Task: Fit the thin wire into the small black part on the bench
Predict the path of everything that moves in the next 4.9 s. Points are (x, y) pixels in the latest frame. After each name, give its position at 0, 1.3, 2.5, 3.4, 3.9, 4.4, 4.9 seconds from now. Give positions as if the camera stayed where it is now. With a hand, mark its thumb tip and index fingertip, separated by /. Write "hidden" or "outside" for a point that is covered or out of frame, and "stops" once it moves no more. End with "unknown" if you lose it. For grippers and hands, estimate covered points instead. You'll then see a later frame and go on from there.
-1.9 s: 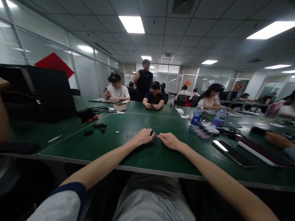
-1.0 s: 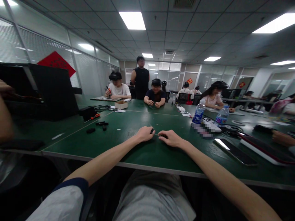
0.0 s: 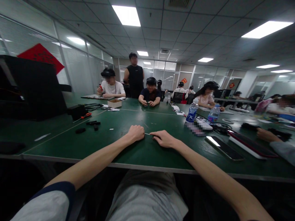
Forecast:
thin metal tool with black handle: (152, 134) (156, 133) (156, 132) (156, 133) (157, 134) (155, 135) (157, 132)
left hand: (145, 132)/(142, 133) (151, 132)/(148, 133) (150, 132)/(147, 131) (151, 132)/(147, 133) (150, 133)/(147, 133) (150, 135)/(148, 134) (153, 135)/(152, 129)
right hand: (155, 138)/(149, 134) (156, 136)/(155, 131) (156, 134)/(157, 132) (158, 134)/(157, 136) (158, 134)/(158, 136) (157, 135)/(157, 137) (157, 134)/(158, 134)

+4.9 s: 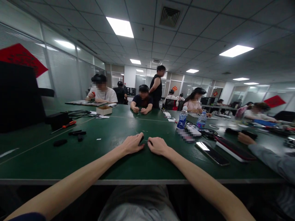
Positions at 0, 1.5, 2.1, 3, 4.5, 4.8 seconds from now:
left hand: (144, 145)/(143, 138) (143, 146)/(143, 143) (143, 145)/(141, 144) stops

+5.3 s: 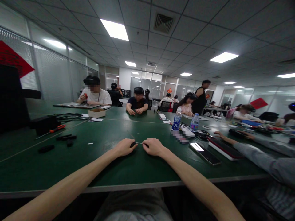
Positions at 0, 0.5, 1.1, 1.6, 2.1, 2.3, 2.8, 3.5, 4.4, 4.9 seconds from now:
thin metal tool with black handle: (143, 144) (143, 144) (137, 152) (143, 145) (143, 145) (142, 145) (143, 145) (143, 145) (131, 155) (143, 145)
right hand: (144, 146)/(143, 145) (144, 146)/(143, 146) (138, 154)/(139, 154) (143, 146)/(145, 147) (142, 146)/(145, 148) (142, 146)/(145, 147) (142, 146)/(145, 147) (142, 147)/(144, 148) (133, 158)/(133, 158) (143, 146)/(145, 147)

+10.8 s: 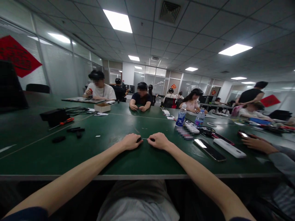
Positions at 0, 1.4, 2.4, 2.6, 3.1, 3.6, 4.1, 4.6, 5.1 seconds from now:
thin metal tool with black handle: (149, 139) (151, 138) (143, 147) (147, 137) (147, 138) stops
right hand: (149, 140)/(150, 141) (152, 139)/(152, 140) (143, 146)/(144, 146) (146, 138)/(147, 140) (147, 139)/(148, 140) stops

